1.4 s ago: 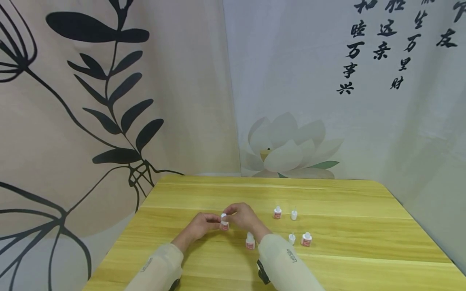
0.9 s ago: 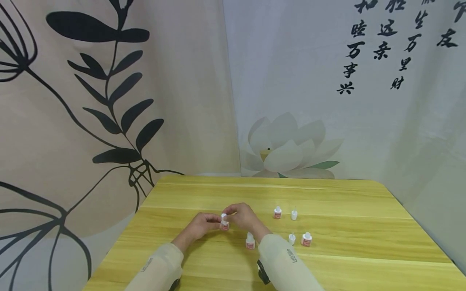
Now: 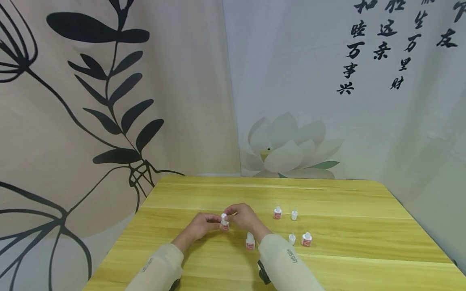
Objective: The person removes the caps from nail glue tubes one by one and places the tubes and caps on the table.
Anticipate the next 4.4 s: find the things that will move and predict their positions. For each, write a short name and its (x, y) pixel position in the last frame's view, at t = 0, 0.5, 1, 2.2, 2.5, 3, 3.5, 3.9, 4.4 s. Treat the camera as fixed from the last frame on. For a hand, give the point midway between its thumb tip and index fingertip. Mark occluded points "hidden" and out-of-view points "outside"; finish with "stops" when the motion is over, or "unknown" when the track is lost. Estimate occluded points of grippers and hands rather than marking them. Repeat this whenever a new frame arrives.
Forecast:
white glue cap with brush: (224, 217) (224, 217) (224, 217) (224, 218) (224, 217) (224, 213) (226, 209) (228, 209) (230, 208)
right hand: (220, 217) (219, 217) (219, 216) (219, 217) (219, 216) (219, 212) (221, 208) (224, 207) (226, 206)

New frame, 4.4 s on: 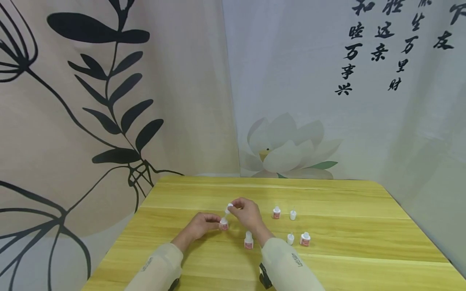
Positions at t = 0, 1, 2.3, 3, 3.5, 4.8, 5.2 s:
white glue cap with brush: (229, 208) (231, 209) (235, 207) (236, 207) stops
right hand: (225, 206) (228, 207) (233, 203) stops

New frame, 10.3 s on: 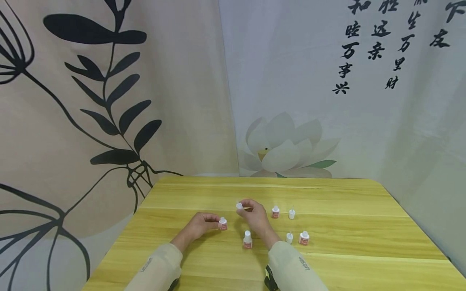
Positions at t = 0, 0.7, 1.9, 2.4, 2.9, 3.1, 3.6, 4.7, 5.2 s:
white glue cap with brush: (240, 206) (238, 209) (239, 217) (239, 220) stops
right hand: (233, 207) (233, 210) (235, 218) (235, 221) (234, 224) (234, 225) (235, 226) (236, 225) (240, 221)

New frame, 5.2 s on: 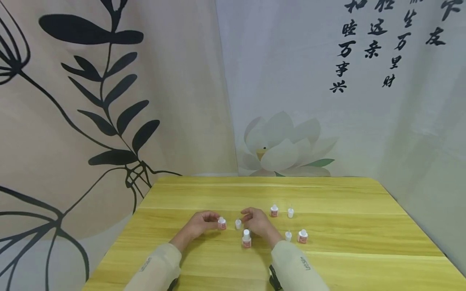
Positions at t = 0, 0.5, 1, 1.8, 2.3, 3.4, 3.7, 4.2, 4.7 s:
left hand: (218, 220) (212, 215) (210, 200) (229, 214) (239, 228) (243, 232) stops
right hand: (239, 220) (245, 206) (252, 200) (255, 234) (249, 240) (243, 239) stops

